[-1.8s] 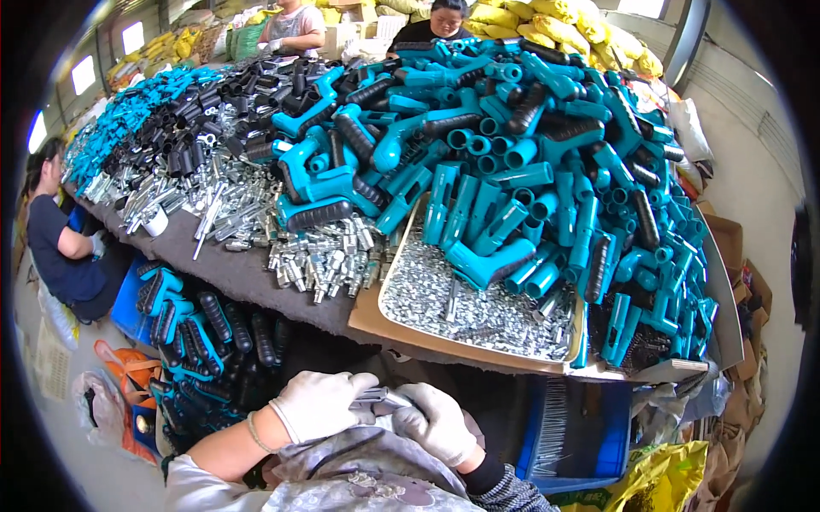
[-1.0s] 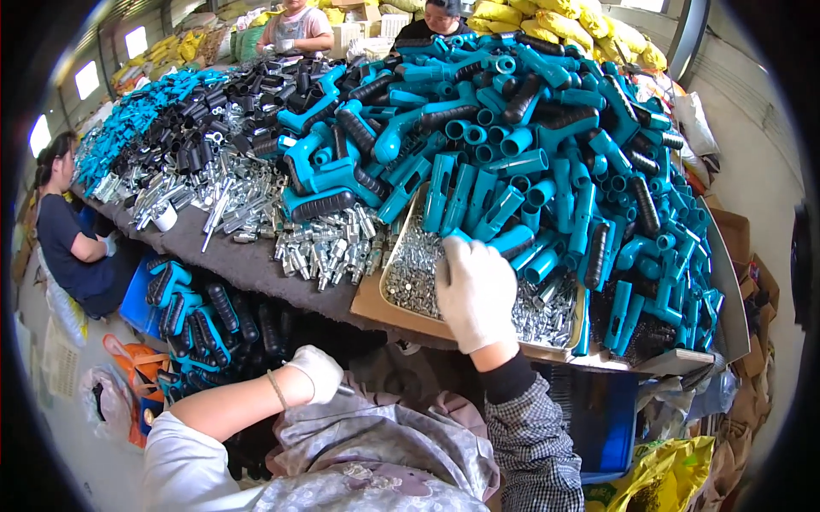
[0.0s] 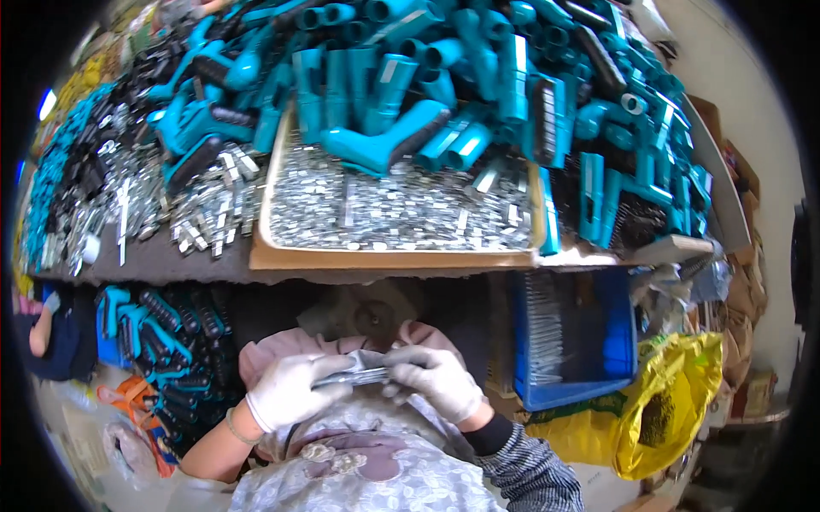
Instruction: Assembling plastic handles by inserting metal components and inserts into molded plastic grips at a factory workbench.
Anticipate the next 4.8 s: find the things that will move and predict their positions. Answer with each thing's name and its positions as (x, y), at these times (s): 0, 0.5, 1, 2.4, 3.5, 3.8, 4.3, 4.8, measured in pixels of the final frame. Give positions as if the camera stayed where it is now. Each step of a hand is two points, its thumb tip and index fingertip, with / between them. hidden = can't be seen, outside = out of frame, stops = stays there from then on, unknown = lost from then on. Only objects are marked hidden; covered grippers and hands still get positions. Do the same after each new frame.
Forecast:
silver metal valve tube: (352, 376) (344, 378) (342, 368) (338, 357) (295, 341) (302, 351) (325, 376) (341, 384)
thin metal rod: hidden hidden hidden (514, 315) (348, 377) (358, 361) (410, 345) (407, 363)
dark coil spring: hidden hidden hidden hidden (314, 301) (332, 317) (369, 359) (383, 370)
left hand: (345, 391)/(349, 366) (357, 390)/(356, 370) (340, 384)/(338, 365) (341, 378)/(340, 354) (291, 367)/(287, 339) (308, 373)/(293, 341) (327, 393)/(321, 366) (343, 401)/(341, 376)
right hand: (396, 368)/(380, 362) (512, 335)/(511, 331) (526, 364)/(526, 367) (546, 325)/(550, 321) (353, 392)/(349, 376) (360, 371)/(357, 360) (421, 349)/(415, 339) (409, 373)/(407, 359)

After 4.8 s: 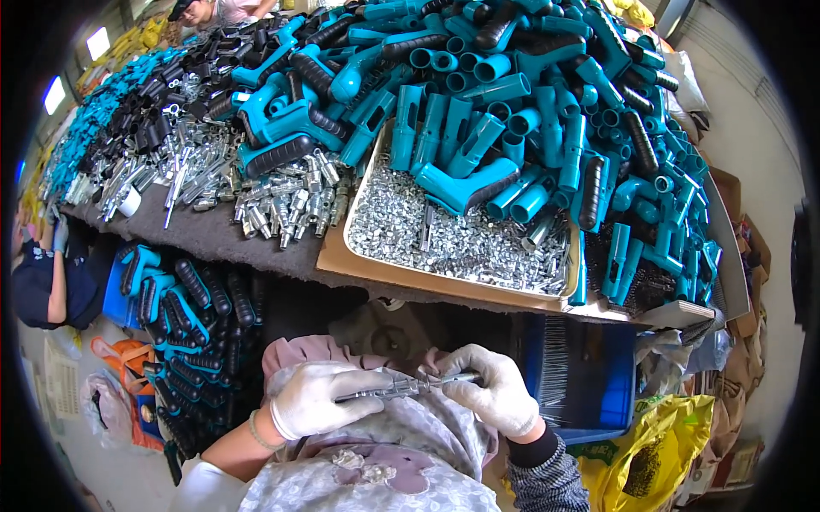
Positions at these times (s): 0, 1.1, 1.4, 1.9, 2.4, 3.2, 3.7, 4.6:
silver metal valve tube: (382, 390) (382, 390) (393, 404) (383, 385) (367, 380) (382, 385) (344, 404) (354, 428)
teal slotted plastic sleeve: (616, 260) (616, 260) (616, 260) (616, 260) (616, 260) (608, 277) (430, 398) (400, 427)
left hand: (380, 407)/(384, 383) (361, 392)/(370, 378) (394, 417)/(396, 397) (383, 399)/(383, 378) (368, 394)/(366, 373) (384, 399)/(383, 371) (347, 415)/(347, 390) (376, 445)/(388, 406)
right hand: (450, 389)/(448, 378) (438, 371)/(410, 355) (448, 379)/(403, 357) (437, 390)/(424, 374) (583, 318)/(593, 299) (615, 295)/(608, 285) (449, 399)/(450, 378) (407, 439)/(399, 411)

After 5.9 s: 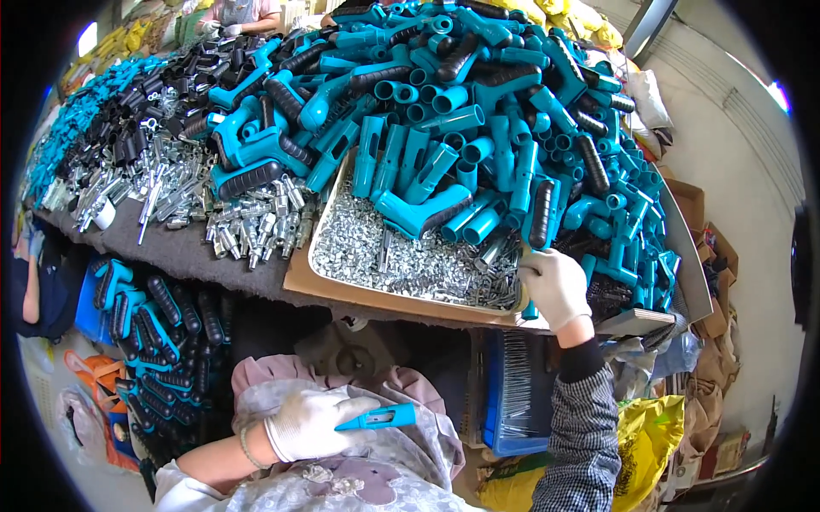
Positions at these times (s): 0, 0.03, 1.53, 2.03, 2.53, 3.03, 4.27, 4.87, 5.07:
teal slotted plastic sleeve: (379, 417) (379, 418) (350, 413) (347, 407) (366, 419) (370, 422) (367, 422) (369, 433) (365, 438)
small metal pin: hidden hidden hidden hidden hidden hidden hidden (404, 380) (364, 403)
left hand: (364, 436)/(372, 406) (363, 437)/(372, 406) (353, 429)/(349, 398) (345, 423)/(338, 394) (359, 438)/(352, 403) (362, 441)/(358, 404) (360, 441)/(360, 405) (361, 453)/(361, 420) (363, 455)/(364, 421)
right hand: (519, 269)/(521, 267) (517, 267)/(520, 266) (366, 419)/(361, 399) (367, 414)/(365, 401) (370, 409)/(370, 409) (354, 416)/(357, 415) (351, 422)/(347, 413) (410, 383)/(404, 384) (376, 401)/(371, 398)

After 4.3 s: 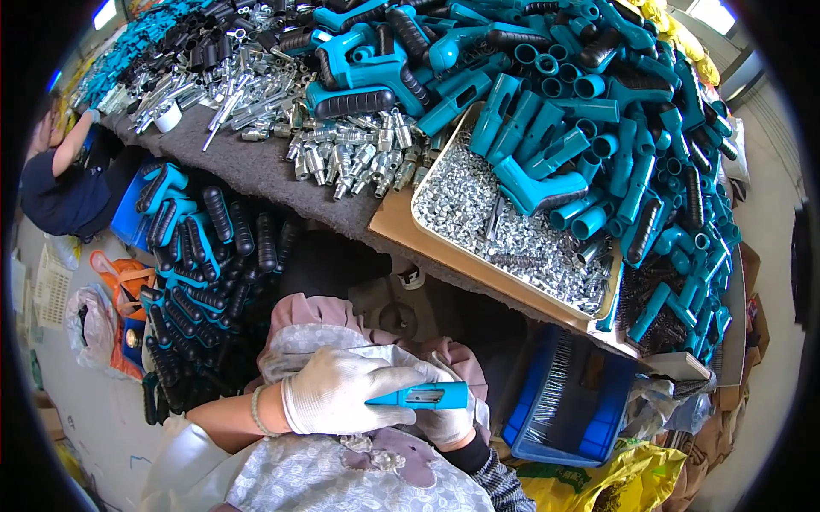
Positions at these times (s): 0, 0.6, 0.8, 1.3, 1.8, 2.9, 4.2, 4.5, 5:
teal slotted plastic sleeve: (422, 396) (417, 406) (414, 412) (414, 406) (408, 388) (404, 392) (423, 406) (423, 405) (419, 396)
small metal pin: hidden (477, 361) (430, 376) (419, 393) (458, 412) (457, 380) hidden hidden hidden
left hand: (409, 414)/(422, 376) (403, 426)/(415, 391) (403, 428)/(417, 393) (411, 423)/(412, 398) (396, 411)/(408, 380) (391, 411)/(405, 381) (409, 426)/(428, 389) (410, 425)/(428, 388) (404, 417)/(426, 378)
right hand: (398, 389)/(395, 378) (484, 366)/(474, 365) (445, 378)/(437, 372) (430, 395)/(433, 385) (467, 408)/(471, 404) (463, 380)/(456, 382) (412, 390)/(403, 385) (408, 394)/(403, 388) (418, 413)/(408, 395)

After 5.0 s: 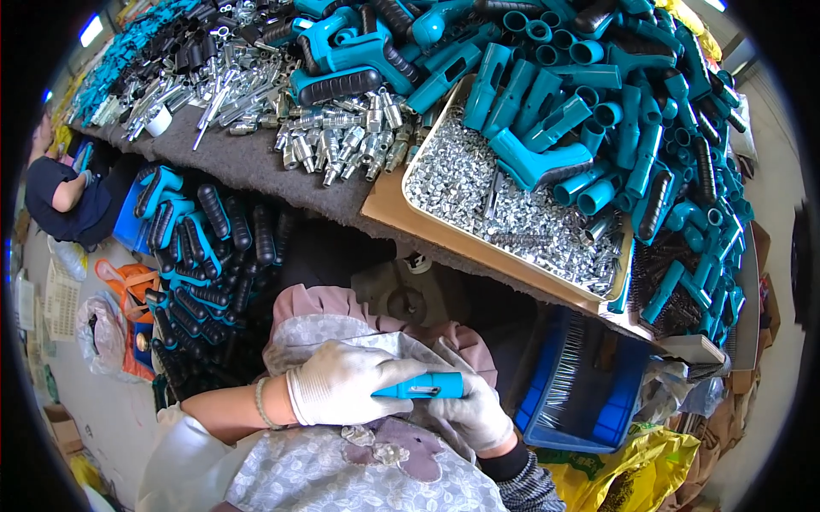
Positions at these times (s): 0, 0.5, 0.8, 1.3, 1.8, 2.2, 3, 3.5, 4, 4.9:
silver metal valve tube: hidden hidden hidden (358, 364) (300, 314) (283, 237) (314, 227) (305, 218) (308, 216) (339, 269)
teal slotted plastic sleeve: (422, 387) (416, 382) (403, 377) (402, 370) (355, 312) (327, 275) (346, 279) (338, 274) (341, 274) (386, 312)
short silver metal tube: hidden hidden hidden hidden hidden hidden (217, 51) (335, 292) (338, 305) (228, 143)
left hand: (407, 409)/(427, 368) (393, 398)/(407, 362) (390, 392)/(402, 360) (382, 391)/(407, 354) (303, 320)/(318, 287) (215, 139)/(215, 129) (208, 55)/(216, 47) (339, 332)/(354, 294) (336, 335)/(348, 302) (249, 182)/(242, 156)
right hand: (421, 404)/(411, 385) (440, 371)/(430, 356) (409, 377)/(419, 378) (404, 397)/(417, 369) (356, 348)/(374, 310) (323, 309)/(331, 294) (334, 321)/(342, 300) (330, 318)/(340, 294) (339, 323)/(341, 300) (383, 337)/(381, 332)

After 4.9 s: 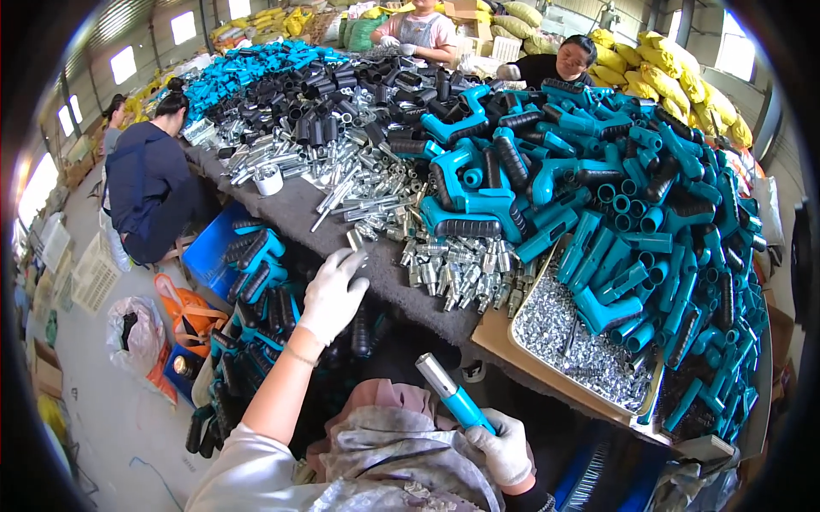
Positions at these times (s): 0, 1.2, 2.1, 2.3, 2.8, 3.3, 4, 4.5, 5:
teal slotted plastic sleeve: (469, 415) (484, 459) (506, 444) (507, 453) (487, 450) (479, 455) (499, 433) (499, 403) (465, 386)
left hand: (364, 281)/(361, 254) (453, 463)/(478, 445) (480, 455)/(499, 430) (476, 448)/(515, 423) (479, 452)/(519, 417) (476, 473)/(498, 420) (477, 457)/(488, 427) (482, 426)/(488, 403) (450, 406)/(460, 378)
right hand: (464, 434)/(461, 429) (470, 472)/(481, 452) (603, 339)/(602, 339) (527, 438)/(528, 426) (487, 465)/(498, 437) (500, 462)/(497, 443) (604, 346)/(603, 343) (495, 420)/(495, 413) (463, 398)/(469, 363)

